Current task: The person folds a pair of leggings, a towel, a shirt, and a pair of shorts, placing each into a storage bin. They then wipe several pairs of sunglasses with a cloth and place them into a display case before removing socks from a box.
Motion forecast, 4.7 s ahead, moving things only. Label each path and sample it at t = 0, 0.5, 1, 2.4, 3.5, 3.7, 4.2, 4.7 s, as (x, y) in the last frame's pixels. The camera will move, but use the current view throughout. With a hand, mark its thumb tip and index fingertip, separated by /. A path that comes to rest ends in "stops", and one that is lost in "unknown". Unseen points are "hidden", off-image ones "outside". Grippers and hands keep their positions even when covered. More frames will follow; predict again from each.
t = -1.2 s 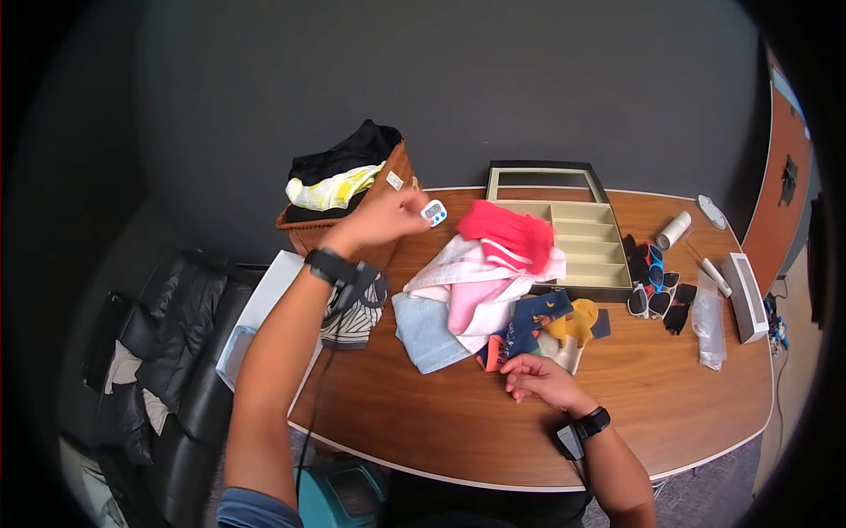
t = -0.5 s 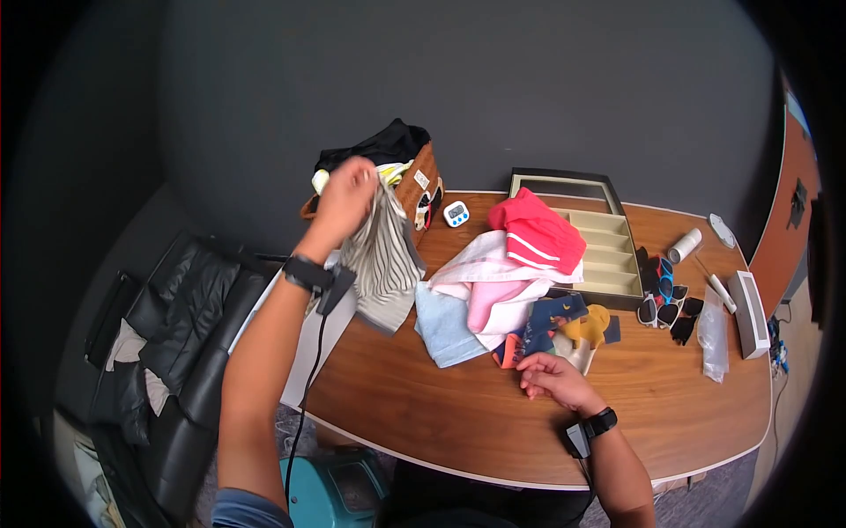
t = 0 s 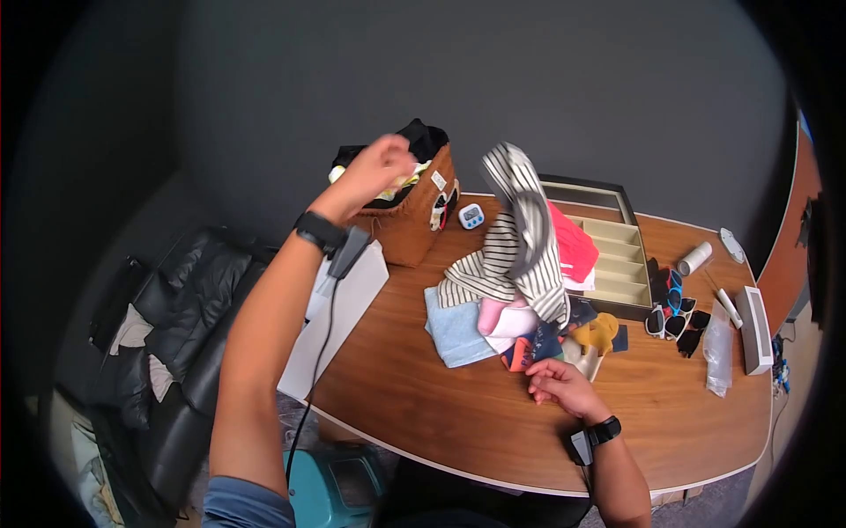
light blue garment with white tag: (262, 325) (262, 325) (246, 337) (429, 293) stops
crumpled gray garment: hidden hidden hidden (274, 354) (305, 196) (391, 214) (419, 276) (419, 276)
bunched gray garment: hidden hidden hidden hidden (282, 328) (284, 333) (286, 341) (298, 244)
left hand: (408, 167)/(405, 160) (308, 358)/(310, 329) (300, 343)/(300, 333) (302, 338)/(299, 316) (293, 176)/(301, 181) (342, 196)/(341, 186) (315, 330)/(310, 305) (295, 262)/(290, 250)

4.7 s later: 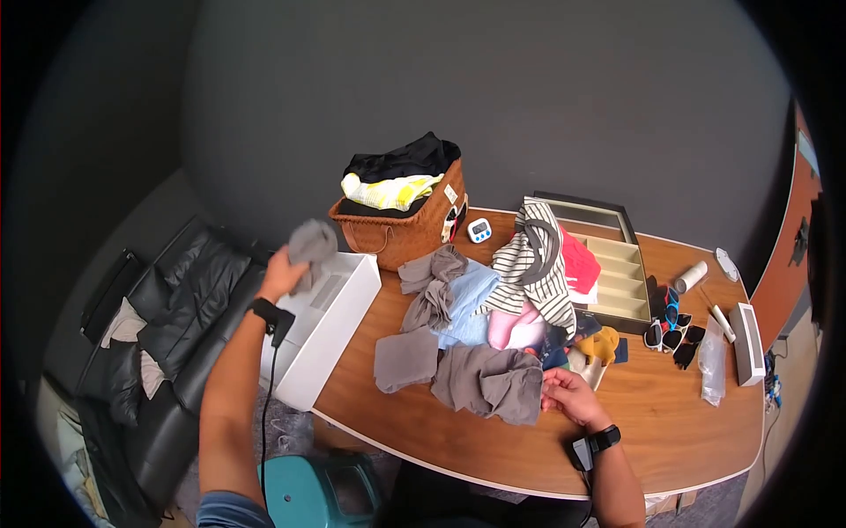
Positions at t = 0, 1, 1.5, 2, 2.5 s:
gray leggings: (489, 381) (514, 385) (520, 375) (567, 360) (559, 273)
folded gray garment: (406, 359) (413, 367) (459, 291) (489, 295) hidden
bunched gray garment: (312, 248) (465, 301) hidden hidden hidden
left hand: (307, 266)/(302, 254) (444, 361)/(438, 321) (450, 259)/(447, 247) (512, 370)/(512, 349) (452, 207)/(452, 214)
right hand: (545, 387)/(540, 382) (542, 387)/(538, 379) (556, 377)/(552, 370) (596, 349)/(593, 335) (635, 336)/(633, 326)

